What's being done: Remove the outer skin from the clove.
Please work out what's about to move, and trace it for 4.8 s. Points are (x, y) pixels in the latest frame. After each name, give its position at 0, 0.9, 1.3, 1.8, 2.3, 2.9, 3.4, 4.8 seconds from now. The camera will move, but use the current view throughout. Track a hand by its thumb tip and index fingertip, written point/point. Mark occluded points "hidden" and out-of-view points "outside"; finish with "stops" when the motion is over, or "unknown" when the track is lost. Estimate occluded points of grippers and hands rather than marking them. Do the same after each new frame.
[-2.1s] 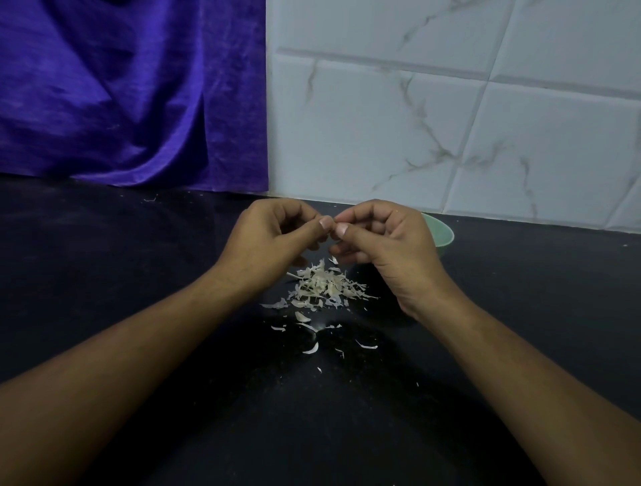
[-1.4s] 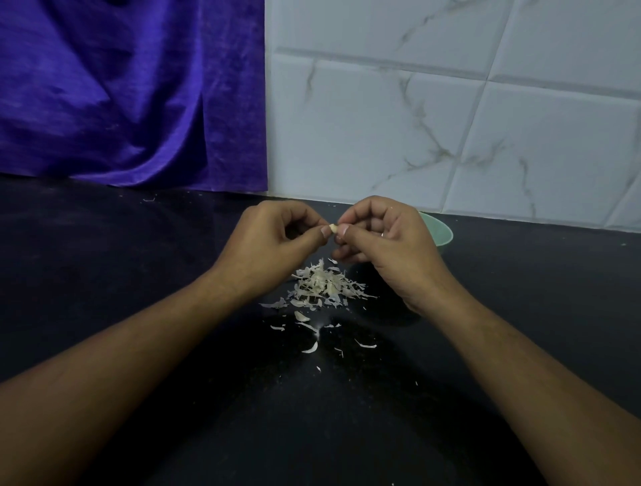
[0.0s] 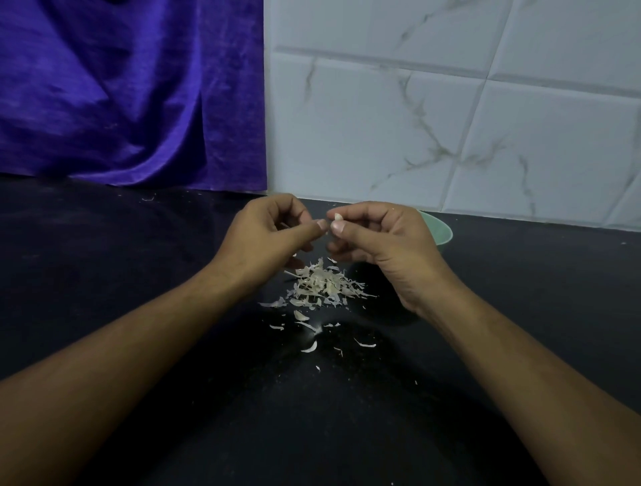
small garlic clove: (338, 218) (328, 233) (330, 227) (331, 217) (336, 220) (328, 227) (334, 216) (331, 233)
left hand: (323, 224)/(309, 232) (320, 228)/(321, 239) (321, 226)/(323, 235) (325, 228)/(320, 240) (322, 224)/(315, 230) (318, 221)/(320, 235) stops
right hand: (338, 230)/(332, 218) (331, 236)/(320, 226) (335, 229)/(323, 221) (334, 225)/(324, 214) (339, 227)/(334, 219) (334, 231)/(327, 221) (336, 226)/(332, 214) (335, 234)/(336, 230)

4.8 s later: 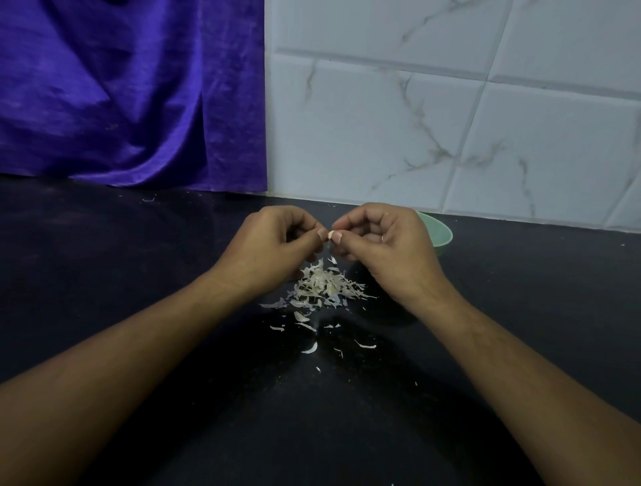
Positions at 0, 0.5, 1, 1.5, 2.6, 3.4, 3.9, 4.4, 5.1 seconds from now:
small garlic clove: (332, 234) (332, 230) (331, 229) (334, 227) (343, 213) (333, 227) (327, 234) (334, 229) (328, 228)
left hand: (323, 231)/(323, 240) (323, 233)/(323, 246) (325, 230)/(326, 238) (328, 230)/(329, 235) (320, 221)/(312, 233) (326, 222)/(324, 233) (322, 233)/(321, 243) (328, 217)/(327, 239) (317, 227)/(321, 241)
right hand: (335, 235)/(337, 231) (335, 230)/(340, 226) (334, 236)/(331, 224) (336, 233)/(336, 224) (344, 222)/(344, 212) (339, 229)/(336, 225) (333, 236)/(328, 233) (329, 235)/(329, 225) (330, 234)/(325, 226)

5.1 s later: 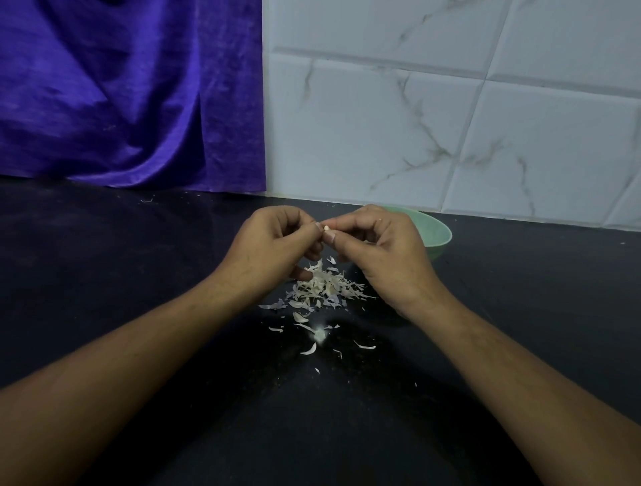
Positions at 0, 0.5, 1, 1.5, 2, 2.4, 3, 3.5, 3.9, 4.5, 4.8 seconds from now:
small garlic clove: (327, 228) (334, 224) (330, 222) (322, 225) (335, 213) (336, 218) hidden hidden hidden hidden hidden
left hand: (316, 228)/(320, 241) (326, 226)/(333, 229) (323, 226)/(324, 225) (317, 227)/(314, 233) (312, 221)/(318, 230) (317, 226)/(318, 223) (321, 215)/(311, 238) (309, 232)/(314, 240) (327, 291)/(327, 272) (334, 284)/(327, 271) (337, 296)/(341, 290)
right hand: (329, 234)/(324, 226) (338, 229)/(334, 225) (339, 228)/(336, 223) (329, 236)/(327, 228) (339, 216)/(332, 218) (337, 229)/(338, 220) (410, 202)/(405, 204) (335, 284)/(333, 275) (346, 290)/(340, 287) (343, 287)/(336, 288) (346, 275)/(342, 282)

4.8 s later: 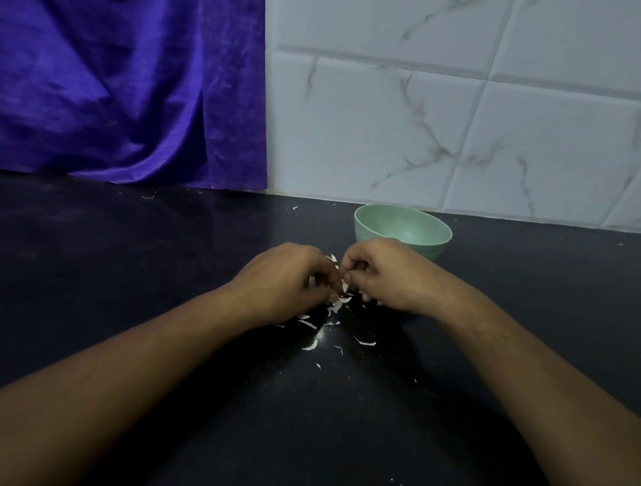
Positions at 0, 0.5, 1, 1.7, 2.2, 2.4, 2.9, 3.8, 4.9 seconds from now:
slender garlic clove: hidden hidden (336, 267) (335, 251) (329, 251) (327, 250) (328, 245) (316, 237) (331, 236)
left hand: (338, 293)/(342, 287) (323, 285)/(330, 280) (333, 285)/(326, 282) (335, 247)/(326, 257) (326, 245)/(325, 258) (324, 248)/(324, 258) (326, 245)/(325, 251) (311, 243)/(318, 246) (328, 236)/(321, 253)
right hand: (347, 272)/(343, 280) (346, 297)/(338, 291) (340, 270)/(342, 268) (338, 260)/(336, 255) (334, 253)/(333, 252) (331, 251)/(329, 250) (330, 244)/(324, 243) (324, 241)/(320, 235) (334, 236)/(333, 233)

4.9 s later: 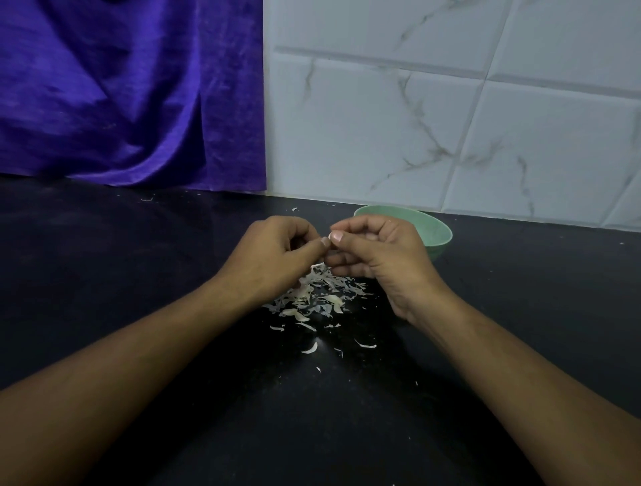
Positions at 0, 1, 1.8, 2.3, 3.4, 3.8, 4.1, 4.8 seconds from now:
left hand: (327, 238)/(320, 255) (316, 242)/(311, 259) (319, 235)/(320, 240) (322, 229)/(319, 241) (321, 240)/(313, 226) (312, 230)/(319, 235) (324, 229)/(320, 238) (317, 234)/(314, 246)
right hand: (333, 237)/(332, 234) (324, 243)/(322, 248) (328, 244)/(321, 238) (329, 242)/(328, 236) (327, 243)/(325, 236) (338, 235)/(332, 229) (331, 241)/(325, 235) (331, 242)/(318, 234)

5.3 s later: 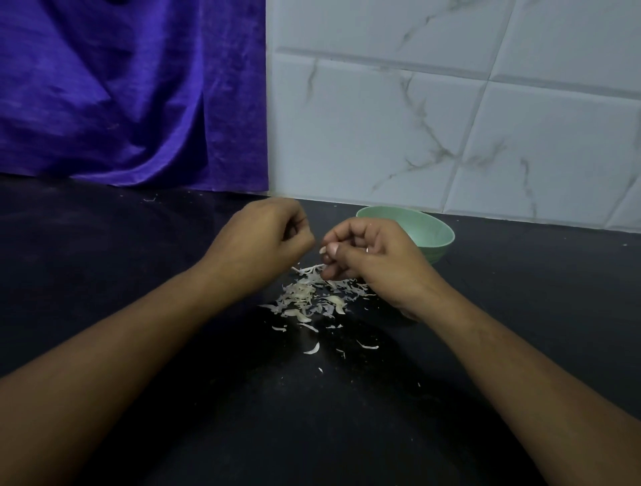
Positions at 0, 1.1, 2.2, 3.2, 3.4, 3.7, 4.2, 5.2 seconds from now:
slender garlic clove: (324, 251) (328, 254) (333, 226) (330, 234) (329, 238) (331, 244) (328, 249) hidden
left hand: (308, 231)/(303, 238) (327, 251)/(317, 257) (304, 231)/(311, 250) (324, 233)/(325, 238) (321, 235)/(322, 239) (328, 238)/(324, 248) (322, 249)/(323, 256) (314, 255)/(313, 255)
right hand: (332, 250)/(326, 250) (335, 256)/(329, 256) (338, 229)/(327, 228) (336, 240)/(333, 235) (333, 247)/(333, 238) (333, 250)/(335, 242) (328, 255)/(331, 251) (414, 201)/(407, 200)

